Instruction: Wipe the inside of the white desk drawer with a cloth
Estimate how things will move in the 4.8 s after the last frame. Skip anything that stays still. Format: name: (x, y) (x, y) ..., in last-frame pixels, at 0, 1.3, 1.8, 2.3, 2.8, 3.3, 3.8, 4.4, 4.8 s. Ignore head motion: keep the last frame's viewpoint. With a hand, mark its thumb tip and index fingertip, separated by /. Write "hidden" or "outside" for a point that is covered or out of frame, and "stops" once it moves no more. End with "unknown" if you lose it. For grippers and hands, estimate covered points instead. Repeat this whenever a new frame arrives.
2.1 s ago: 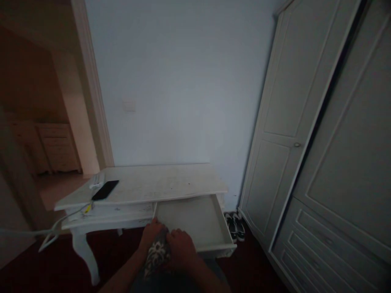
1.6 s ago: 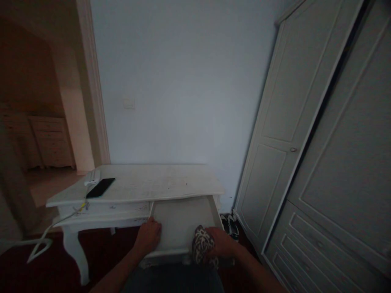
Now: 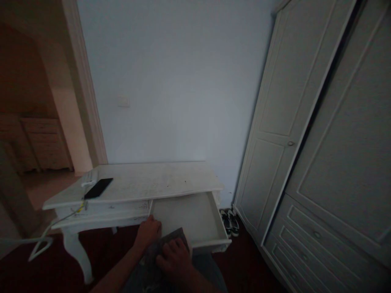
gray patterned cloth: (166, 247) (181, 257) (223, 235) (220, 221) (213, 228) (209, 233) (203, 238) (208, 236) (190, 240)
left hand: (158, 226)/(159, 231) (160, 226)/(160, 230) (172, 242)/(174, 239) (170, 244)/(175, 241) (174, 242)/(178, 238) (175, 244)/(171, 240) (176, 243)/(171, 241) stops
right hand: (156, 263)/(158, 259) (160, 280)/(166, 278) (224, 236)/(225, 230) (223, 228)/(226, 219) (219, 234)/(216, 222) (218, 242)/(210, 226) (210, 245)/(202, 227) (214, 237)/(207, 225) (198, 235)/(194, 226)

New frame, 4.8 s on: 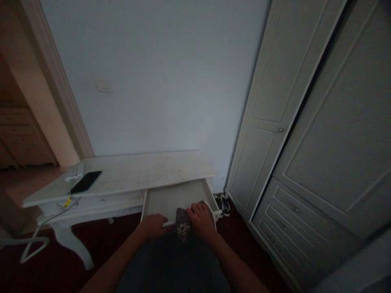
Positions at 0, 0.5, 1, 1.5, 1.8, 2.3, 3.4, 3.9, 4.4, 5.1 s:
gray patterned cloth: (185, 224) (199, 220) (192, 221) (195, 220) (193, 222) (194, 220) (189, 221) (186, 222) (208, 211) (217, 219)
right hand: (192, 219)/(188, 211) (206, 215)/(202, 209) (197, 220)/(194, 211) (199, 219)/(198, 212) (200, 218)/(197, 210) (198, 221)/(197, 211) (195, 223)/(193, 209) (194, 223)/(193, 208) (210, 210)/(212, 209) (207, 221)/(212, 216)

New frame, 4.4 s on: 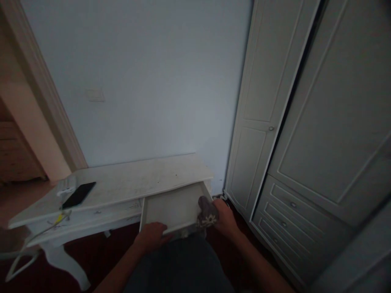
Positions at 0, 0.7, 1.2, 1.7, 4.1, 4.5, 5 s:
gray patterned cloth: (208, 213) (218, 221) (209, 228) (198, 232) (175, 239) (158, 235) (174, 227)
left hand: (172, 233)/(166, 232) (172, 234)/(166, 232) (173, 233)/(166, 233) (172, 234)/(167, 232) (172, 243)/(171, 225) (146, 214)/(140, 208) (177, 241)/(172, 218)
right hand: (210, 213)/(211, 211) (208, 224)/(212, 219) (203, 232)/(205, 228) (200, 233)/(202, 228) (188, 243)/(179, 214) (166, 226)/(171, 210) (185, 213)/(185, 211)

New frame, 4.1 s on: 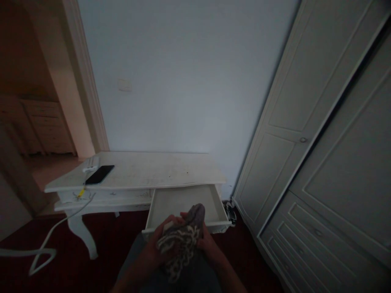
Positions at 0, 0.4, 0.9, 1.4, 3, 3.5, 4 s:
gray patterned cloth: (182, 240) (165, 230) (179, 225) (175, 217) (164, 223) (155, 233) (135, 240)
left hand: (180, 245)/(179, 224) (156, 207)/(151, 199) (181, 240)/(179, 216) (160, 227)/(175, 213) (174, 232)/(178, 221) (167, 237)/(177, 228) (135, 247)/(148, 234)
right hand: (196, 248)/(187, 214) (174, 224)/(180, 208) (192, 214)/(192, 211) (191, 214)/(192, 214) stops

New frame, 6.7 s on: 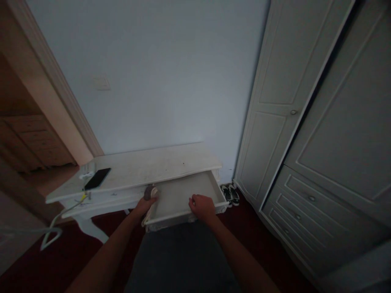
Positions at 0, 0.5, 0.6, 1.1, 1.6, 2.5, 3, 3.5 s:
gray patterned cloth: (149, 194) (152, 194) (152, 194) (159, 212) (237, 170) (221, 182) stops
left hand: (157, 195)/(155, 197) (157, 197)/(154, 195) (154, 198)/(151, 196) (151, 195)/(154, 195) (162, 197)/(165, 197) (168, 202)/(169, 205) stops
right hand: (190, 199)/(193, 203) (190, 199)/(193, 203) (191, 199)/(193, 203) (172, 193)/(166, 192) (232, 172)/(234, 168) (217, 180)/(214, 176) unknown

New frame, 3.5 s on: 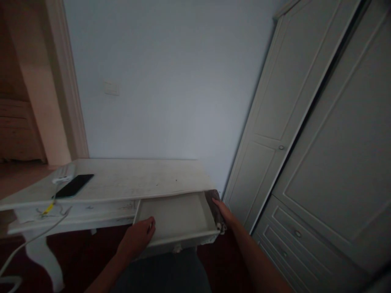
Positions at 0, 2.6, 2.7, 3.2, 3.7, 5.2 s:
gray patterned cloth: (215, 208) (225, 238) (217, 234) (172, 236) (189, 233) (200, 227)
right hand: (213, 201)/(209, 205) (223, 222)/(218, 224) (219, 231)/(216, 225) (164, 268)/(162, 236) (178, 254)/(178, 230) (197, 238)/(195, 231)

